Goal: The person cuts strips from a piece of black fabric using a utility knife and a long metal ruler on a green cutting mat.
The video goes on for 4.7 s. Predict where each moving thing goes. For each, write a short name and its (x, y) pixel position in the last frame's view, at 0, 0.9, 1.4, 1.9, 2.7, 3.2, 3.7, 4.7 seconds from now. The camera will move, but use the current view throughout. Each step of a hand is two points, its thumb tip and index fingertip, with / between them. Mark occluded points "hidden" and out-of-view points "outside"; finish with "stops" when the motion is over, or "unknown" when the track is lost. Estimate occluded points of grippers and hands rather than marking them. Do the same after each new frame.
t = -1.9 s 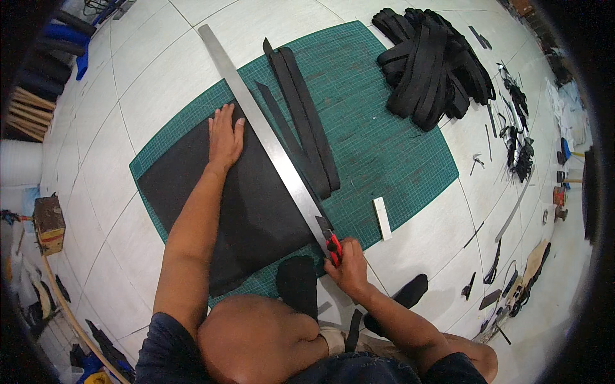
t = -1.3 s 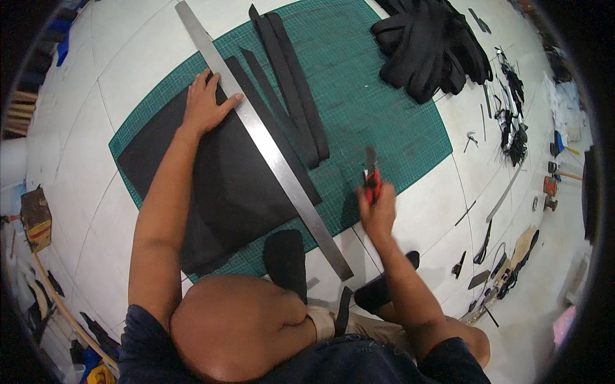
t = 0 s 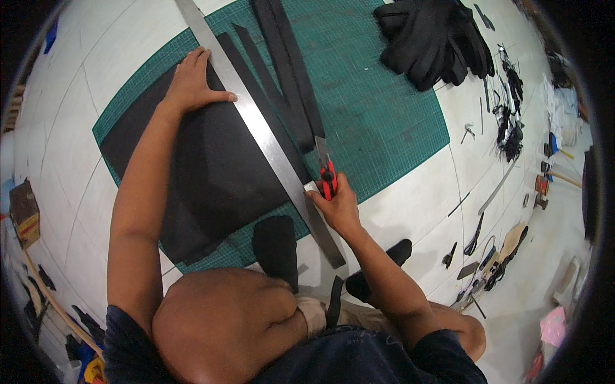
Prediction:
long metal ruler: (262, 134) (246, 98) (242, 92) (249, 108) (252, 128) (255, 124) (254, 115) (266, 133)
red utility knife: (328, 174) (245, 15) (245, 22) (272, 19) (317, 169) (356, 120) (228, 47) (334, 224)
white rectangular spacer block: (313, 194) (241, 56) (240, 57) (257, 63) (308, 190) (352, 176) stops
left hand: (231, 96)/(207, 48) (221, 68)/(213, 51) (223, 70)/(215, 52) (218, 69)/(215, 54) (226, 106)/(207, 49) (233, 111)/(211, 52) (238, 111)/(213, 51) (237, 109)/(215, 45)
right hand: (310, 194)/(328, 184) (230, 42)/(249, 30) (230, 48)/(250, 37) (244, 49)/(265, 38) (305, 186)/(321, 178) (342, 132)/(356, 132) (231, 62)/(243, 57) (341, 241)/(347, 233)

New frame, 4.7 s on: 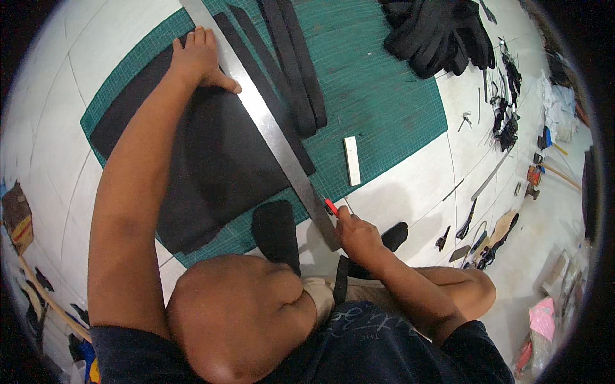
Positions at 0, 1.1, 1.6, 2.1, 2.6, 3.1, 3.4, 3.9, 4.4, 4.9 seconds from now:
long metal ruler: (262, 117) (251, 103) (250, 104) (248, 105) (244, 97) (236, 84) (229, 92) (239, 121) (257, 132) (257, 132)
red utility knife: (332, 208) (236, 51) (338, 193) (338, 203) (323, 196) (306, 197) (302, 201) (428, 153) (362, 135) (372, 131)
left hand: (232, 93)/(208, 28) (232, 98)/(206, 33) (229, 90)/(202, 32) (215, 21)/(206, 14) (211, 34)/(191, 23) (218, 55)/(200, 34) (213, 62)/(196, 43) (203, 59)/(188, 41) (206, 152)/(197, 119) (221, 174)/(204, 144)
right hand: (339, 226)/(345, 218) (244, 75)/(250, 63) (339, 217)/(349, 212) (335, 218)/(341, 212) (310, 215)/(327, 202) (302, 215)/(314, 197) (297, 217)/(311, 201) (430, 174)/(438, 156) (370, 149)/(373, 142) (371, 142)/(375, 134)

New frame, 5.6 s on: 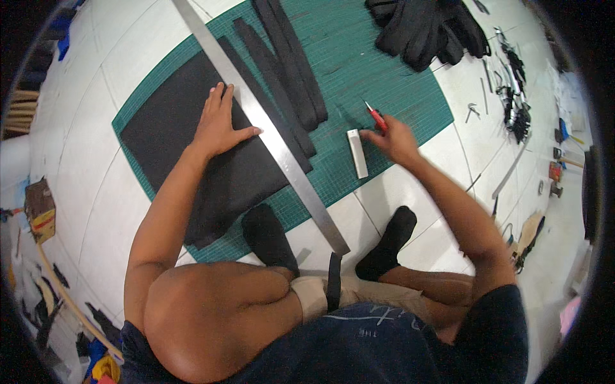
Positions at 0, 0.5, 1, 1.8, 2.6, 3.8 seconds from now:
long metal ruler: (262, 125) (264, 125) (268, 128) (246, 96) (236, 83) (260, 111)
red utility knife: (378, 118) (343, 162) (329, 173) (334, 123) (246, 28) (405, 102)
white rectangular spacer block: (357, 154) (325, 179) (315, 183) (315, 144) (233, 53) (375, 118)
left hand: (257, 132)/(229, 86) (256, 127)/(233, 77) (258, 127)/(235, 76) (221, 68)/(213, 54) (222, 70)/(219, 55) (229, 66)/(218, 52)
right hand: (364, 135)/(382, 131) (325, 176)/(337, 170) (316, 181)/(330, 183) (314, 137)/(323, 134) (233, 49)/(249, 43) (372, 106)/(386, 105)

